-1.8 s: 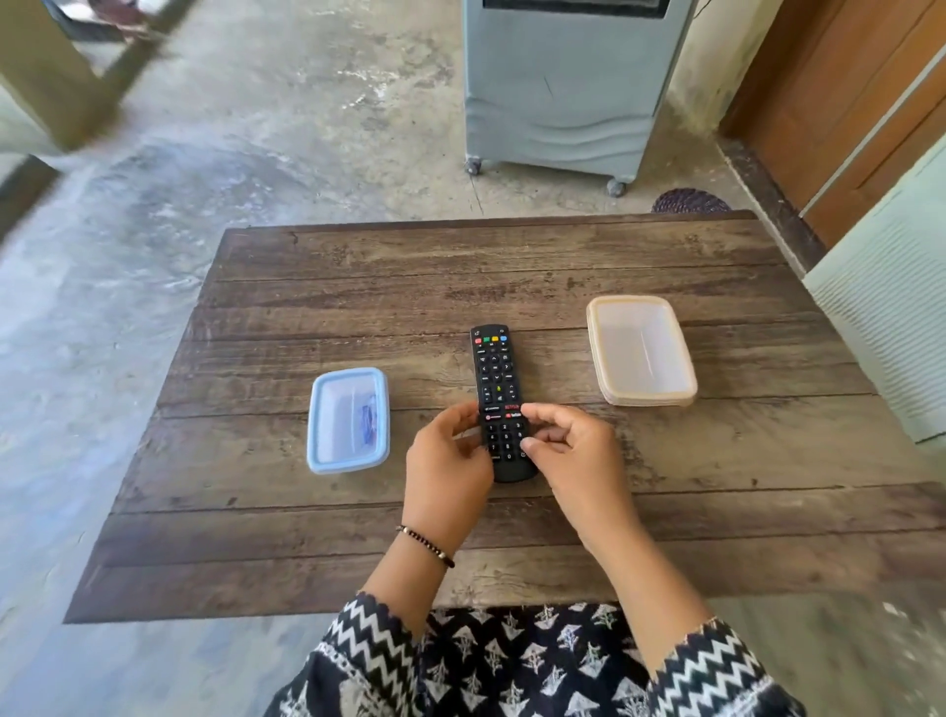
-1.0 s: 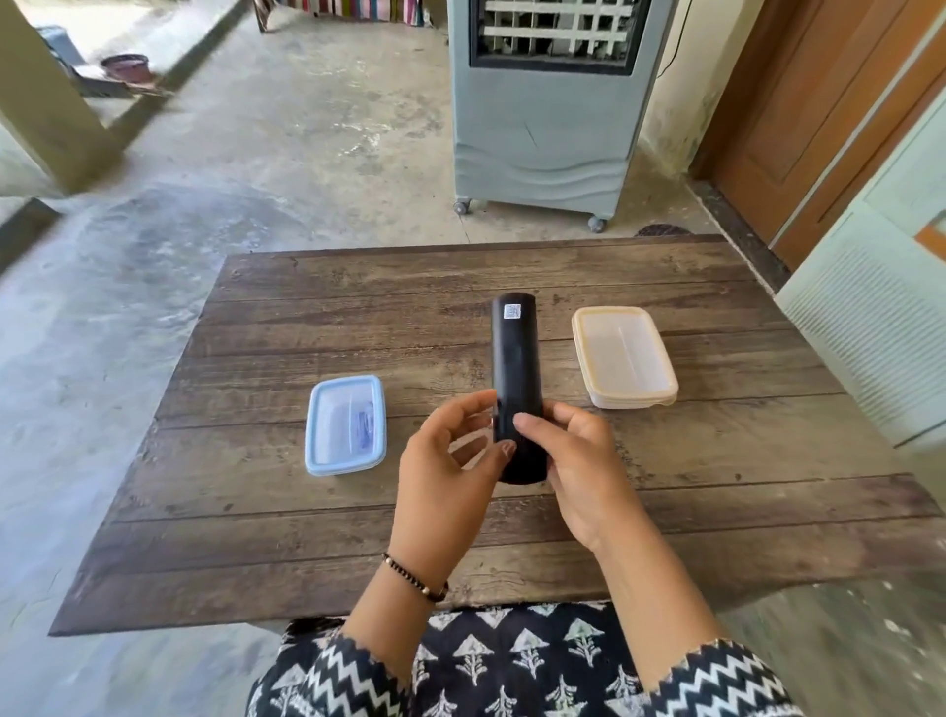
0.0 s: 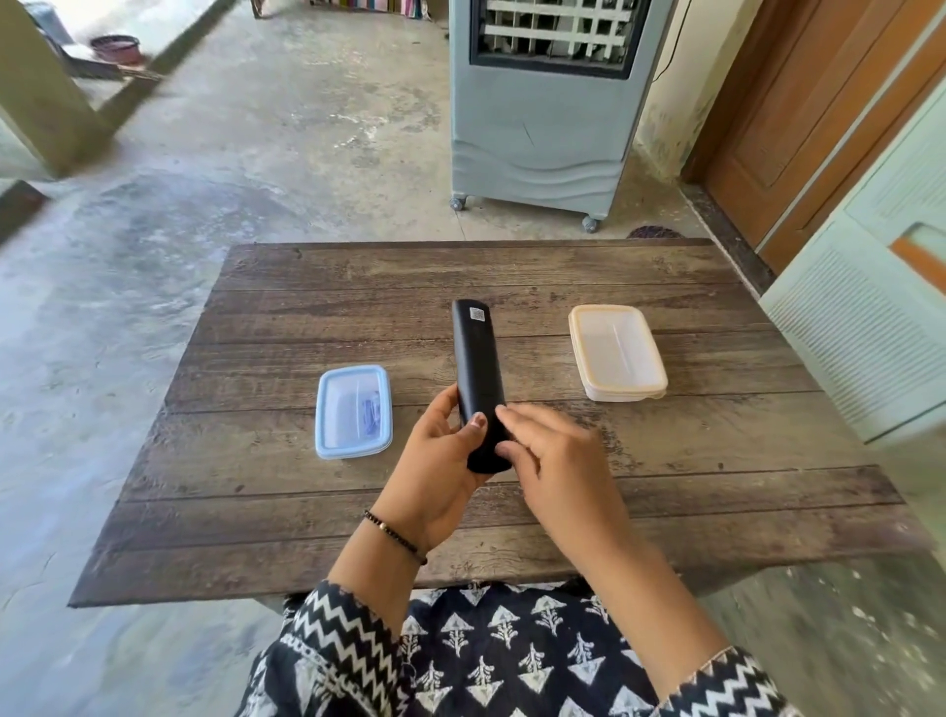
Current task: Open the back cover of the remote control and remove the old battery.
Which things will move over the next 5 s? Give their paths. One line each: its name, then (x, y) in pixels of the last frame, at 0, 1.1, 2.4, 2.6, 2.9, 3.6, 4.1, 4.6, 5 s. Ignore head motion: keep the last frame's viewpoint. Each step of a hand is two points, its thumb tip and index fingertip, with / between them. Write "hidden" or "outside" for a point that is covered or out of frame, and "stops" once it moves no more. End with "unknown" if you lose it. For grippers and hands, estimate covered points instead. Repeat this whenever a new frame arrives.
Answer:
black remote control: (480, 386) (476, 391) (481, 418) (490, 424) (490, 421) (493, 426) (489, 431) (476, 422) (484, 447)
black battery cover: (488, 436) (489, 444) (588, 439) (599, 457) (590, 453) hidden hidden (595, 458) (595, 458)
blue battery: hidden hidden (496, 445) (503, 450) (505, 447) (504, 458) (499, 458) (493, 458) (493, 469)
left hand: (489, 416)/(498, 383) (491, 413)/(507, 386) (489, 443)/(496, 414) (495, 450)/(495, 423) (501, 455)/(497, 423) (503, 464)/(502, 421) (496, 469)/(499, 432) (488, 454)/(492, 426) (493, 482)/(506, 449)
right hand: (500, 448)/(496, 400) (514, 454)/(503, 424) (609, 436)/(599, 440) (613, 461)/(605, 464) (600, 456)/(601, 461) (504, 473)/(518, 473) (499, 477)/(505, 471) (507, 477)/(499, 448) (503, 490)/(505, 480)

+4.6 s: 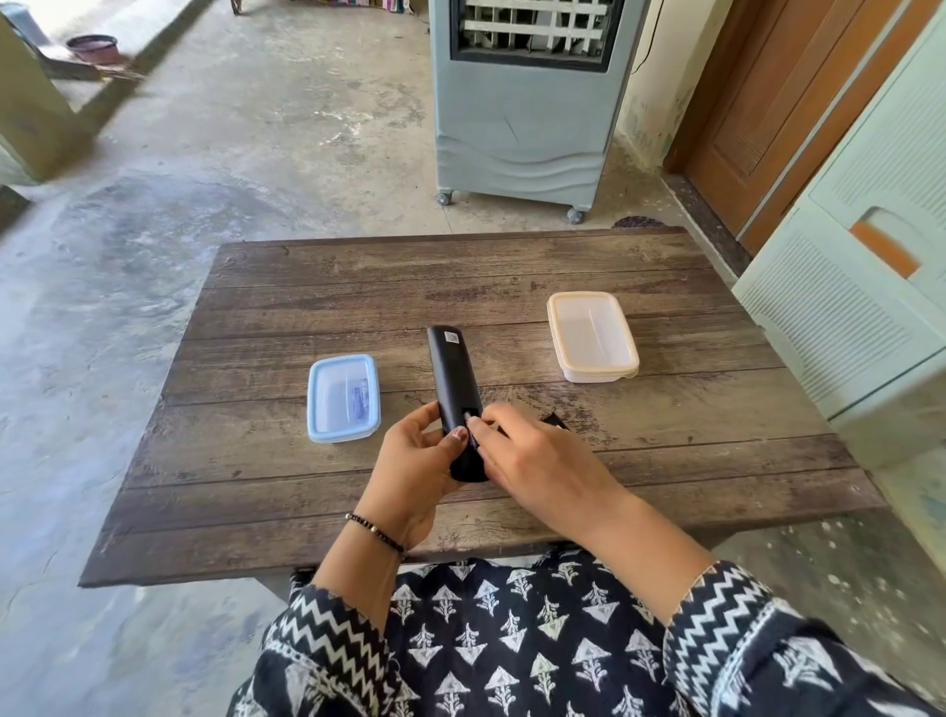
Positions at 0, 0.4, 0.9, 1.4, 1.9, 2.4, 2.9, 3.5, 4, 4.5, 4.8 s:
black remote control: (458, 402) (466, 425) (453, 414) (448, 418) (459, 415) (462, 411) (456, 404) (482, 377) (457, 405) (468, 416) (469, 419)
blue battery: (471, 432) (471, 441) (471, 454) (520, 423) (543, 437) (550, 432) stops
blue battery: hidden hidden hidden hidden hidden hidden hidden (495, 456) (545, 438) (538, 443) (546, 441)
left hand: (470, 431)/(473, 405) (476, 458)/(487, 427) (464, 446)/(472, 419) (457, 446)/(459, 420) (463, 446)/(463, 415) (471, 445)/(468, 407) (462, 445)/(453, 398) (456, 435)/(463, 365) (466, 443)/(459, 402) (469, 436)/(459, 415) (469, 433)/(451, 426)
right hand: (488, 452)/(480, 426) (483, 464)/(487, 456) (474, 457)/(470, 443) (533, 434)/(526, 412) (542, 459)/(549, 450) (500, 461)/(471, 424) (513, 433)/(495, 420) (498, 432)/(481, 419) (539, 443)/(542, 436) (529, 443)/(535, 444) (540, 447)/(543, 440)

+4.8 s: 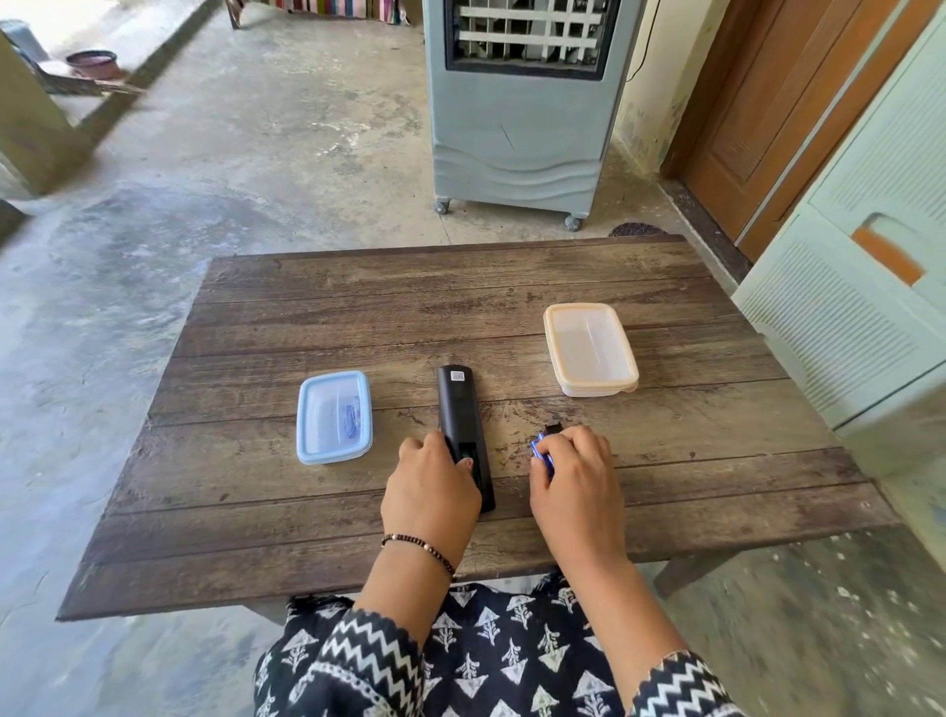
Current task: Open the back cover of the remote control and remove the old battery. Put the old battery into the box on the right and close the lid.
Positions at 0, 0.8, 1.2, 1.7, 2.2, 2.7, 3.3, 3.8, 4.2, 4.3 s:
black remote control: (464, 436) (497, 431) stops
orange-rimmed clear lid: (591, 346) (591, 346) (591, 346) (593, 345) (589, 348) (593, 351) (600, 348) (692, 264) (683, 383) (681, 386)
left hand: (464, 452)/(446, 444) (567, 413)/(529, 296) (588, 403)/(550, 284) (580, 399)/(540, 307) (586, 405)/(551, 307) (580, 410)/(552, 311) (583, 418)/(552, 318) (575, 433)/(541, 309) (568, 416)/(560, 349) (565, 417)/(557, 341)
right hand: (538, 465)/(541, 458) (570, 397)/(577, 359) (568, 405)/(577, 371) (576, 386)/(577, 370) (634, 409)/(607, 361) (631, 385)/(610, 377) (639, 376)/(612, 358) (737, 283)/(741, 281) (691, 411)/(685, 420) (684, 426)/(680, 430)

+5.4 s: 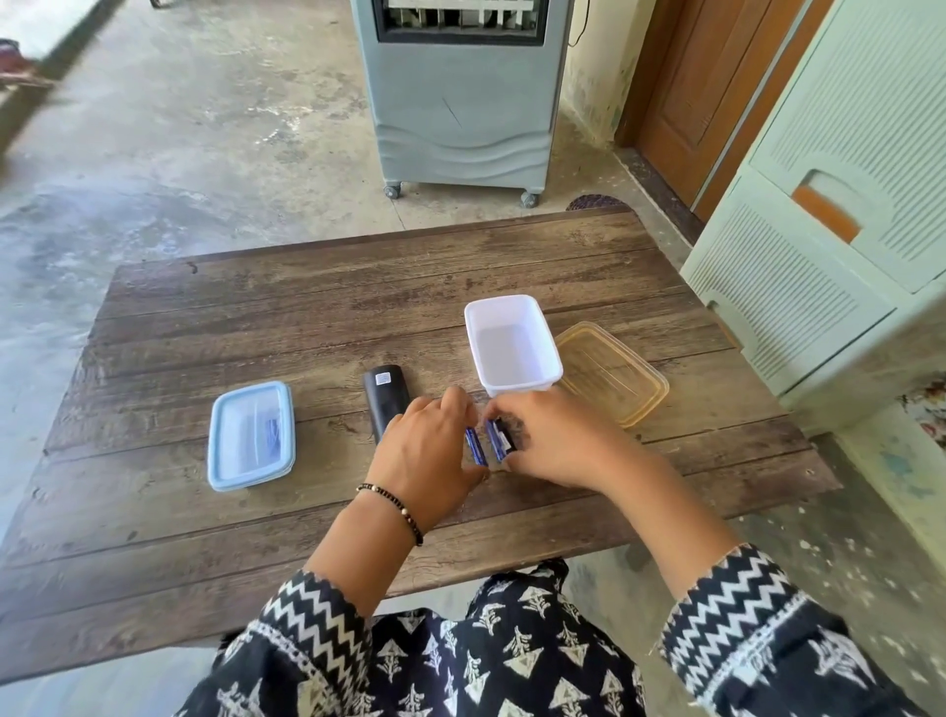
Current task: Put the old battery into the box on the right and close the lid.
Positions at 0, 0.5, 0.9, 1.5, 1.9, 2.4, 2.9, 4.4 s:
blue battery: (495, 441) (517, 350) (514, 362) (534, 361) stops
blue battery: (475, 446) (496, 349) (491, 353) (483, 359) (483, 359) (483, 359) hidden (488, 369)
orange-rimmed clear lid: (608, 375) (608, 375) (608, 375) (604, 357) (622, 320) (520, 333) (511, 335) (509, 345)
left hand: (489, 459)/(469, 412) (506, 360)/(496, 306) (509, 363)/(495, 305) (479, 371)/(463, 348) (478, 370)/(476, 348) (477, 371)/(468, 338) (483, 360)/(463, 326) (514, 398)/(458, 313)
right hand: (504, 455)/(485, 418) (517, 360)/(504, 321) (517, 366)/(509, 323) (576, 402)/(599, 397) (634, 320)/(644, 322) (564, 332)/(565, 351) (545, 337)/(542, 309) (557, 355)/(544, 308)

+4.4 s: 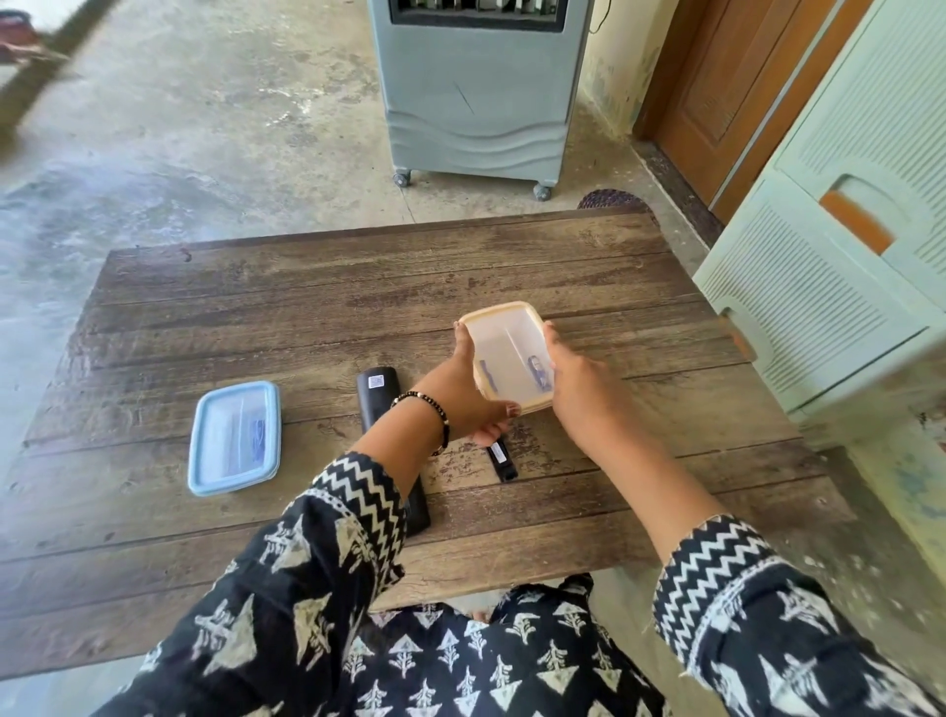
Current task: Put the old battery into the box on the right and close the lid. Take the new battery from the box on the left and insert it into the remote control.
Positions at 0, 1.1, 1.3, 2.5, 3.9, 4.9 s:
blue battery: (540, 373) (647, 250) (647, 234) hidden hidden hidden
blue battery: (488, 377) (611, 247) (615, 230) hidden hidden hidden
white plastic box: (510, 362) (631, 238) (632, 224) stops
orange-rimmed clear lid: (510, 356) (632, 230) (634, 215) stops
blue-rimmed clear lid: (234, 436) (234, 436) (234, 436) (234, 436) (234, 436) (239, 479)
left hand: (513, 410)/(458, 317) (637, 266)/(598, 209) (637, 246)/(602, 199) (460, 342)/(471, 334) (248, 529)/(146, 416) (259, 540)/(223, 448)
right hand: (561, 366)/(550, 314) (673, 237)/(664, 215) (673, 219)/(665, 203) (539, 334)/(526, 351) (252, 548)/(246, 488) (222, 541)/(227, 492)

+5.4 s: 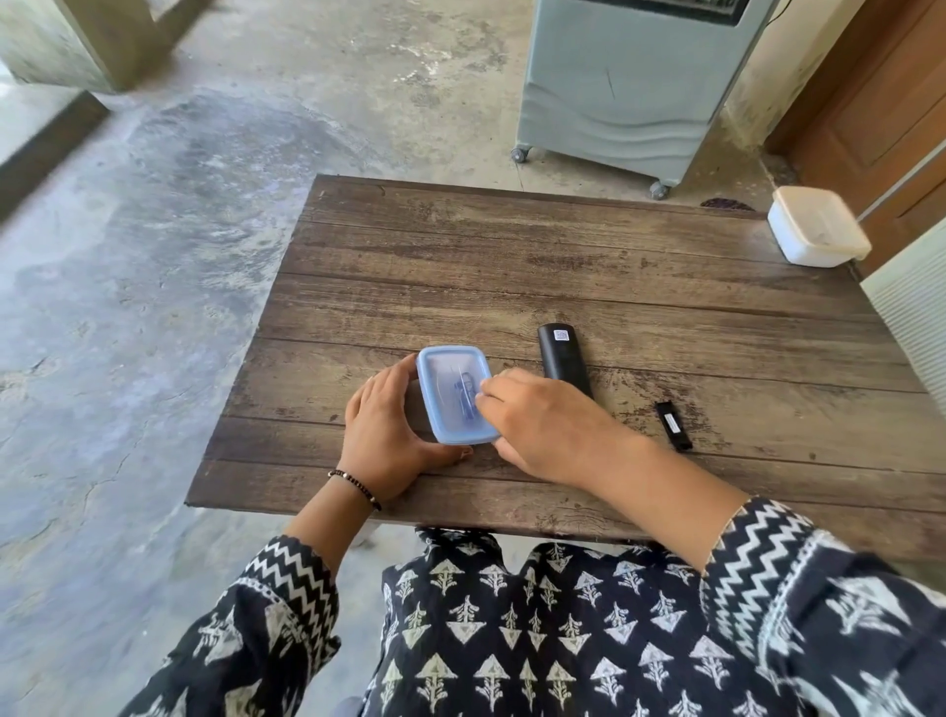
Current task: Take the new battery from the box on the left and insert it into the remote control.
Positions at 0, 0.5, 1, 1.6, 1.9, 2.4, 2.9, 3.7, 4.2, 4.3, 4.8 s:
black remote control: (568, 381) (568, 381) (568, 381) (568, 381) (568, 381) (568, 381) (577, 398) (576, 407) (581, 403) (580, 401) (592, 401)
blue-rimmed clear lid: (457, 393) (466, 346) (437, 317) (440, 327) stops
blue battery: hidden (463, 402) (463, 402) (464, 399) (470, 386) (609, 442) (608, 411) (601, 441) (604, 435) (603, 429) (607, 420)
left hand: (467, 446)/(427, 356) (468, 450)/(426, 360) (479, 451)/(422, 359) (481, 444)/(421, 360) (480, 452)/(418, 356) (576, 484)/(568, 420) (571, 427)/(565, 395) (592, 438)/(598, 410) (598, 434)/(602, 405) (596, 432)/(602, 404) (603, 430)/(611, 403)
right hand: (499, 423)/(487, 409) (504, 349)/(490, 340) (472, 314)/(486, 305) (461, 415)/(455, 377) (468, 411)/(459, 363) (605, 469)/(588, 409) (597, 439)/(598, 387) (601, 453)/(592, 421) (612, 452)/(606, 447) (623, 462)/(605, 449) (655, 481)/(617, 441)

